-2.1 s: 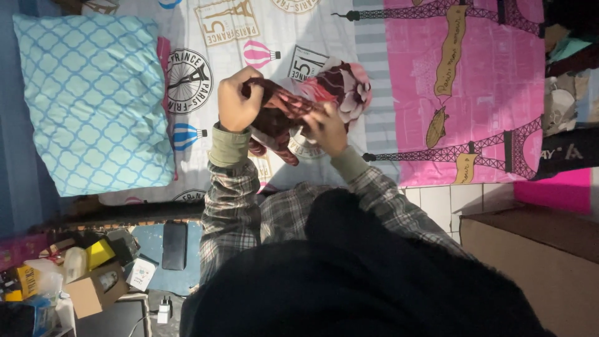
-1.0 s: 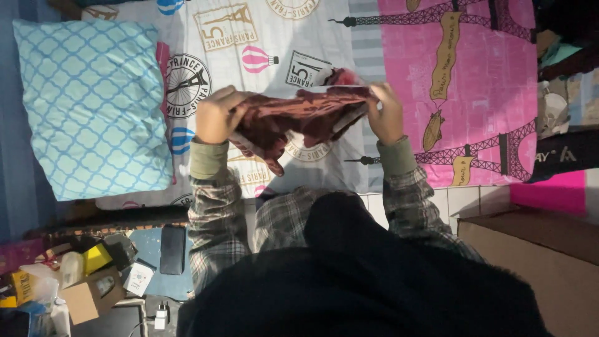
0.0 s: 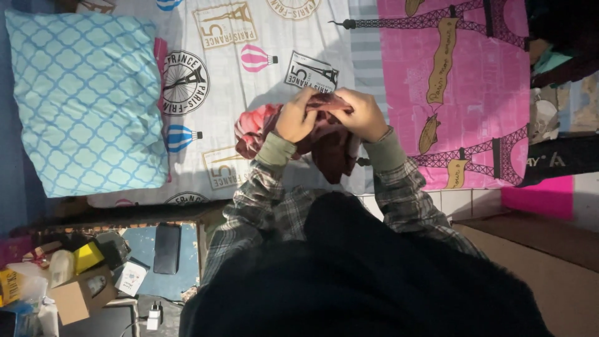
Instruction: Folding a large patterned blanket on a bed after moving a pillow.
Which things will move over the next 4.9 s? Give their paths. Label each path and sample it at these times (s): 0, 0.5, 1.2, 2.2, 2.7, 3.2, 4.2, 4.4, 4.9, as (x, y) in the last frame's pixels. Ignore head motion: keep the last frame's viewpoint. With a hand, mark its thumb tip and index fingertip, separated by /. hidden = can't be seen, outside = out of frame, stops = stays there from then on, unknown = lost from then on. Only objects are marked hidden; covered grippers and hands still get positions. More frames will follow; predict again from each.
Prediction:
maroon floral blanket: (318, 131) (308, 127) (312, 99) (313, 110) (317, 120) (327, 128) (301, 123) (298, 118) (282, 119)
left hand: (315, 108)/(322, 94) (295, 99)/(295, 98) (241, 89)/(249, 82) (276, 104)/(269, 92) (296, 105)/(299, 85) (320, 109)/(327, 103) (279, 96)/(282, 89) (273, 94)/(276, 87) (270, 97)/(273, 89)
right hand: (326, 107)/(334, 101) (333, 104)/(341, 108) (397, 77)/(386, 58) (365, 94)/(363, 81) (352, 106)/(354, 102) (349, 108)/(348, 97) (345, 103)/(355, 89) (363, 99)/(361, 108) (306, 125)/(315, 108)

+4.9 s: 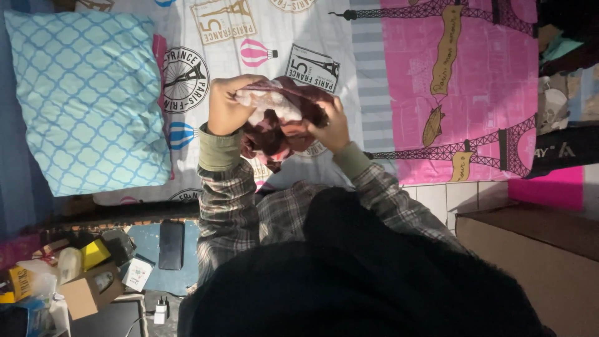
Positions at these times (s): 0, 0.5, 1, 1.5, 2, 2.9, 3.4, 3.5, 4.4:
maroon floral blanket: (281, 114) (283, 114) (289, 108) (288, 109) (286, 111) (268, 115) (287, 108) (288, 104) (279, 109)
left hand: (266, 92)/(270, 84) (263, 92)/(266, 86) (253, 83)/(253, 78) (253, 89)/(255, 81) (252, 89)/(253, 82) (249, 85)/(245, 81) (245, 75)/(244, 72) (244, 76)/(244, 71) (254, 82)/(256, 76)
right hand: (306, 120)/(315, 103) (300, 118)/(319, 91) (335, 100)/(345, 93) (359, 82)/(350, 87) (364, 76)/(353, 78) (294, 147)/(295, 139) (359, 98)/(351, 97) (366, 89)/(357, 93) (312, 114)/(311, 114)

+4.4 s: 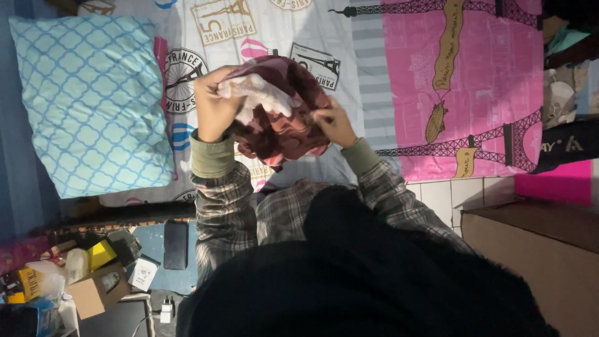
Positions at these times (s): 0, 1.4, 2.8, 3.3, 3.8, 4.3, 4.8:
maroon floral blanket: (279, 108) (300, 102) (305, 104) (300, 107) (290, 122) (294, 109) (281, 114)
left hand: (252, 80)/(253, 74) (266, 93)/(259, 79) (249, 83)/(251, 75) (253, 84)/(247, 80) (262, 96)/(255, 95) (246, 91)/(245, 90) (252, 84)/(246, 79)
right hand: (312, 112)/(311, 112) (352, 85)/(352, 95) (355, 105)/(369, 48) (358, 123)/(359, 113) (322, 109)/(315, 101) (357, 84)/(363, 61) (331, 113)/(330, 109)

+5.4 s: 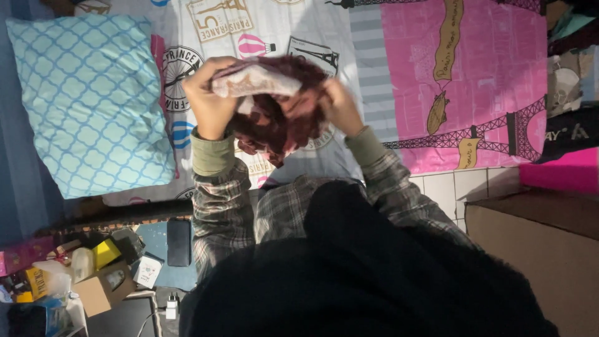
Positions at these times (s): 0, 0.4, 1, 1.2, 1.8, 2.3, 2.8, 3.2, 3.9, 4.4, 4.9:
maroon floral blanket: (276, 101) (315, 77) (305, 78) (300, 81) (325, 90) (321, 116) (316, 95) (325, 103) (294, 86) (269, 81) (269, 80)
left hand: (244, 68)/(239, 63) (238, 59)/(234, 52) (212, 51)/(215, 40) (214, 48)/(210, 38) (266, 101)/(258, 79) (347, 97)/(347, 69) (317, 77)/(311, 57) (342, 83)/(339, 62) (266, 45)/(261, 35) (239, 40)/(228, 44) (163, 12)/(161, 20)
right hand: (322, 92)/(317, 87) (429, 16)/outside (398, 56)/(400, 62) (382, 70)/(378, 49) (409, 49)/(396, 44) (368, 70)/(349, 70) (375, 65)/(372, 50) (332, 65)/(341, 30) (356, 82)/(353, 98) (287, 136)/(297, 109) (354, 110)/(356, 94)

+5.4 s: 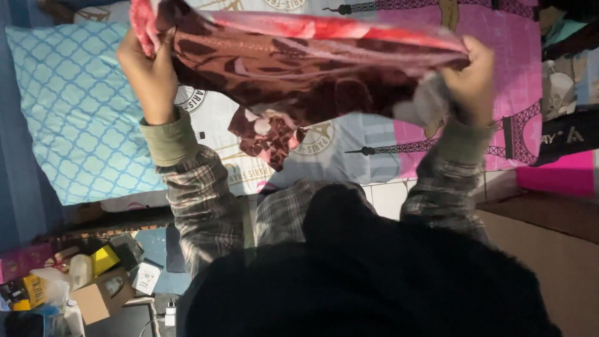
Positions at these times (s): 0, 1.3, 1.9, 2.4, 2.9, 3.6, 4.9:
maroon floral blanket: (304, 70) (302, 69) outside (302, 121) (304, 52) (311, 115) (309, 110)
left hand: (166, 32)/(157, 49) (240, 62)/(242, 60) (241, 79)/(245, 89) (241, 150)/(235, 147) (214, 77)/(215, 65) (279, 164)/(271, 161) (302, 142)/(299, 137)
right hand: (443, 59)/(443, 52) (397, 39)/(394, 39) (408, 8)/(397, 8) (389, 136)/(396, 143) (423, 59)/(427, 29) (372, 166)/(373, 158) (359, 145)/(355, 150)

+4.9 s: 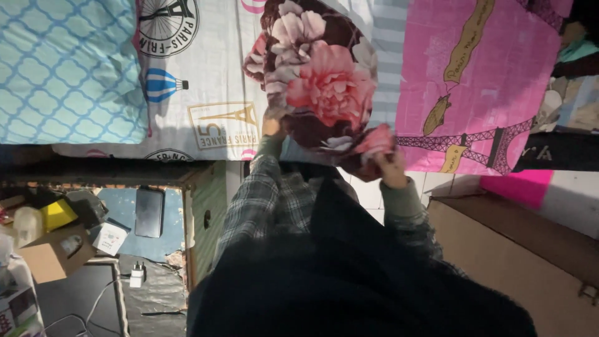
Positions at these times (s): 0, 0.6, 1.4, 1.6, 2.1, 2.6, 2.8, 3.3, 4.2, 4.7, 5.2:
maroon floral blanket: (320, 89) (381, 125) (440, 122) (452, 127) (446, 103) (438, 91) (442, 107) (434, 123) (438, 118) (425, 124) (432, 130)
left hand: (301, 119)/(298, 112) (326, 126)/(322, 103) (309, 77)/(309, 80) (310, 83)/(324, 91) (284, 18)/(301, 1) (282, 9)/outside (321, 56)/(326, 58) (362, 110)/(378, 105) (320, 53)/(317, 70) (327, 100)/(332, 89) (313, 84)/(320, 74)
right hand: (375, 149)/(368, 153) (570, 143)/(578, 134) outside outside outside outside outside outside outside outside outside

